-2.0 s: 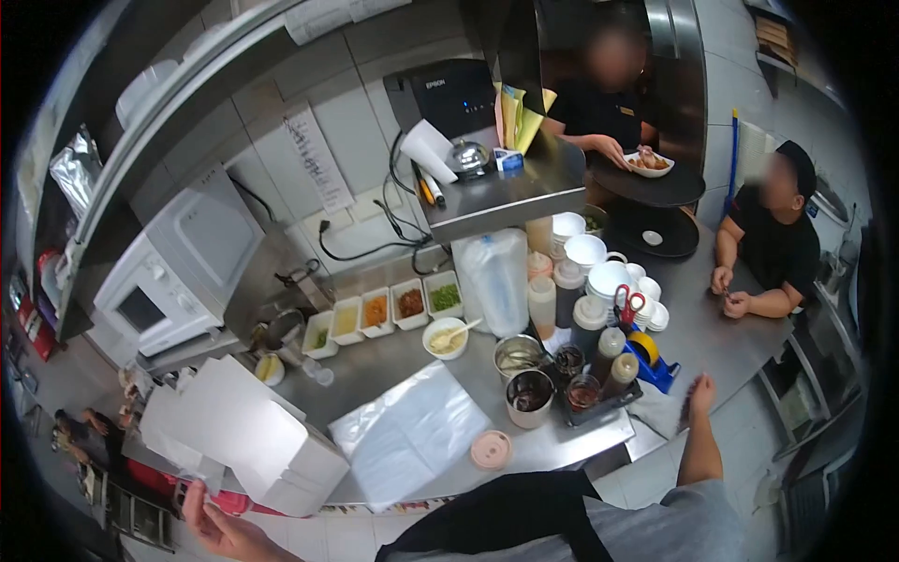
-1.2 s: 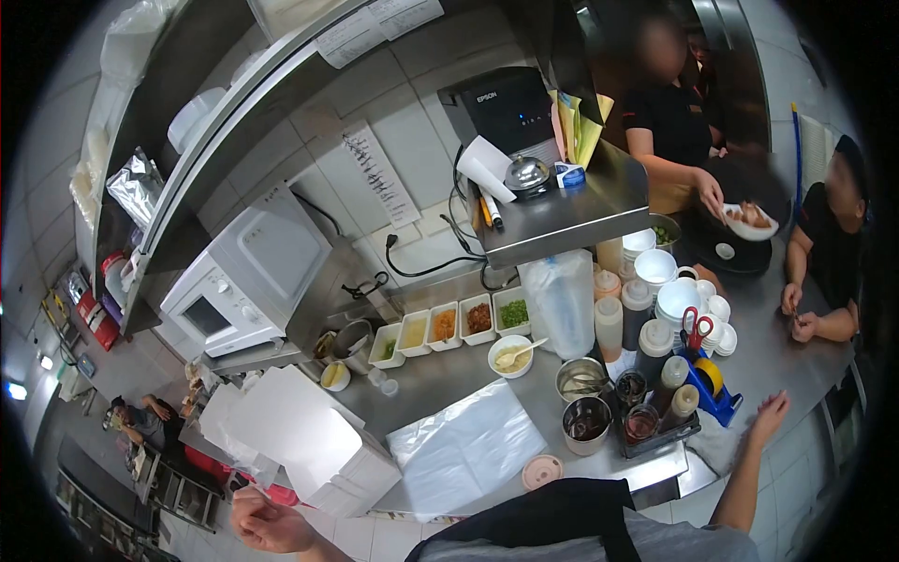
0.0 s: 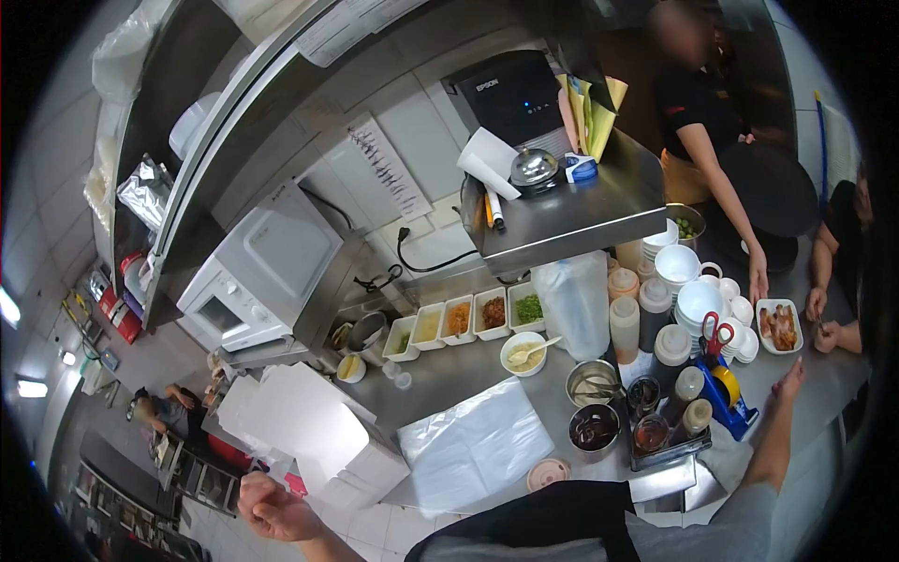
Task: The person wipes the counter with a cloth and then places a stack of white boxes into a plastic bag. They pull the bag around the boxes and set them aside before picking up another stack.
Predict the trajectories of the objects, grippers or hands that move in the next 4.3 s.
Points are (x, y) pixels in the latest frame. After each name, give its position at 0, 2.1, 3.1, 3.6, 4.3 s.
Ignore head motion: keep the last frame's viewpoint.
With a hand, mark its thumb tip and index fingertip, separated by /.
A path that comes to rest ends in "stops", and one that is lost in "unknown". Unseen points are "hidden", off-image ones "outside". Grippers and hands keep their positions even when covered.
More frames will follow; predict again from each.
piece of clear tape: hidden hidden hidden (750, 426) (653, 467)
left hand: (255, 511)/(270, 488) (248, 522)/(265, 499) (241, 544)/(255, 537) (256, 534)/(264, 521) (516, 508)/(514, 476)
right hand: (799, 357)/(795, 360) (800, 391)/(791, 393) (762, 418)/(760, 429) (750, 430)/(749, 430) (712, 463)/(657, 456)

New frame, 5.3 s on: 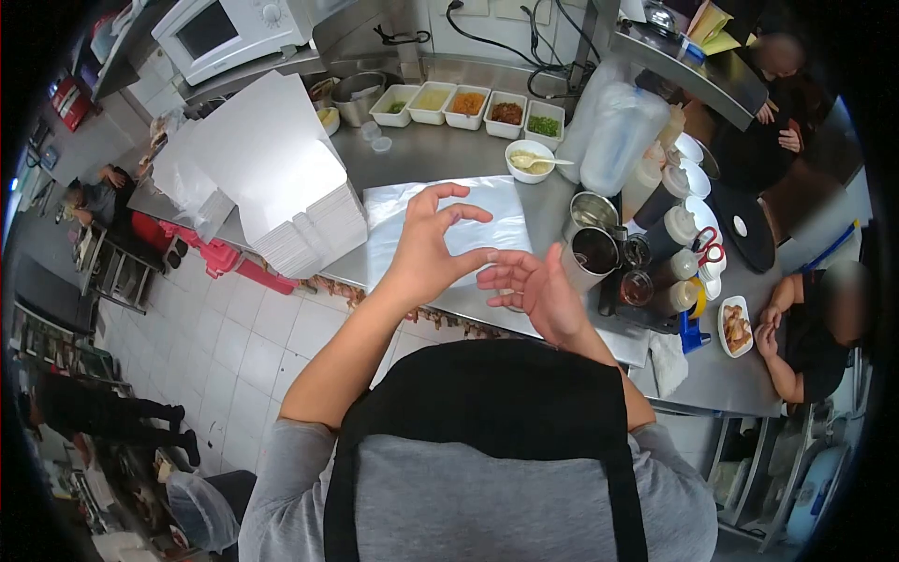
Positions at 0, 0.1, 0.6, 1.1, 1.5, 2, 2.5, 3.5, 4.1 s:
piece of clear tape: (485, 259) (496, 259) (525, 230) (536, 239) (522, 247) (430, 235) (280, 199) hidden hidden
left hand: (487, 254)/(486, 223) (494, 256)/(494, 235) (505, 226)/(506, 223) (503, 245)/(521, 229) (506, 250)/(528, 228) (419, 242)/(416, 234) (220, 215)/(228, 200) (239, 194)/(241, 193) (486, 274)/(492, 255)
right hand: (557, 238)/(490, 261) (553, 244)/(487, 264) (538, 251)/(539, 240) (537, 255)/(551, 241) (533, 246)/(538, 208) (435, 244)/(434, 232) (281, 198)/(288, 193) (505, 248)/(471, 269) (527, 315)/(521, 305)

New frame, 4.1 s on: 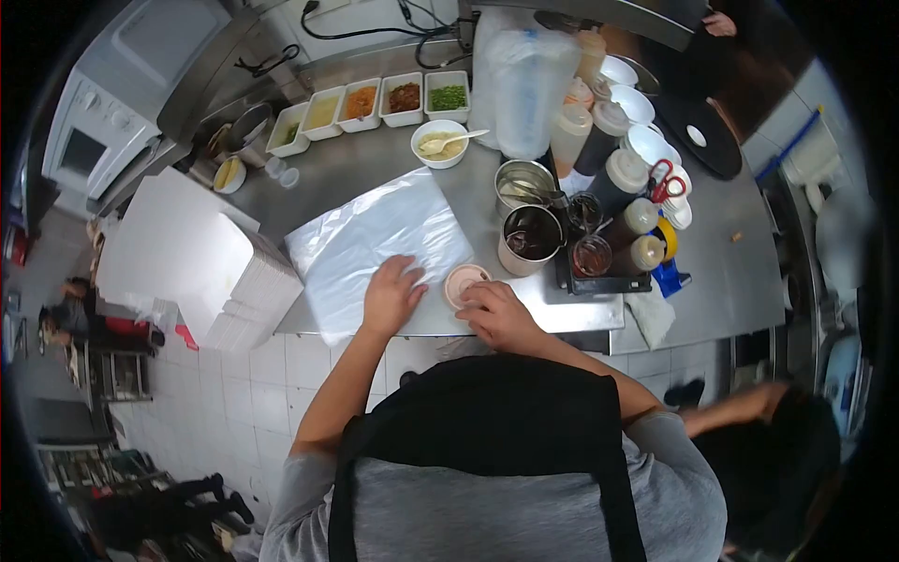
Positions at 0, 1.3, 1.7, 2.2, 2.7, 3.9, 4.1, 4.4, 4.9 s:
clear plastic sheet: hidden (367, 255) (331, 195) (220, 144) (51, 217) (188, 312) (222, 297) (211, 295) (207, 285)
pile of clear plastic sheets: (377, 246) (377, 246) (377, 246) (354, 248) (345, 251) stops
left hand: (424, 289)/(423, 269) (371, 242)/(367, 248) (310, 153)/(314, 140) (152, 52)/(163, 28) unknown
right hand: (477, 324)/(466, 317) (407, 249)/(405, 240) (341, 230)/(329, 210) (352, 271)/(334, 242) (134, 213)/(112, 162) (197, 178)/(200, 170) (246, 201)/(247, 187) (245, 209)/(248, 201) (273, 192)/(265, 158)

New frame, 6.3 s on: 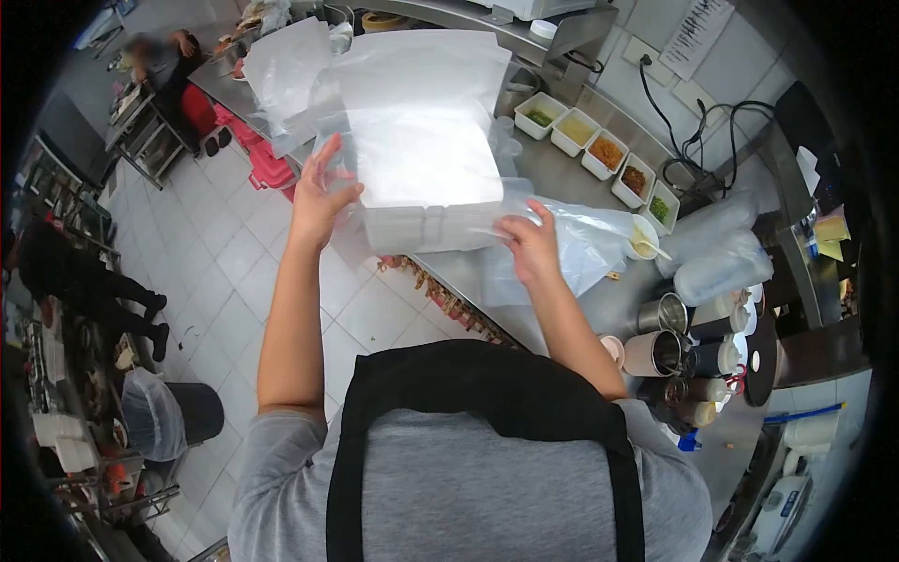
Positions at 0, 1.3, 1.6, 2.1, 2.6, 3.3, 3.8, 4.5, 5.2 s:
clear plastic sheet: (426, 162) (424, 184) (422, 171) (425, 89) (424, 175) (429, 170) (425, 173) (428, 177) (424, 169)
left hand: (360, 190)/(341, 138) (344, 258)/(334, 228) (351, 158)/(348, 126) (321, 174)/(311, 76) (339, 185)/(341, 158) (341, 207)/(341, 168) (343, 209)/(341, 192) (338, 212)/(340, 202) (359, 169)/(359, 134)
right hand: (505, 222)/(526, 203) (547, 297)/(543, 292) (504, 167)/(497, 158) (583, 167)/(594, 123) (517, 177)/(517, 156) (518, 230)/(531, 213) (509, 246)/(508, 238) (536, 282)/(529, 274) (510, 154)/(504, 137)

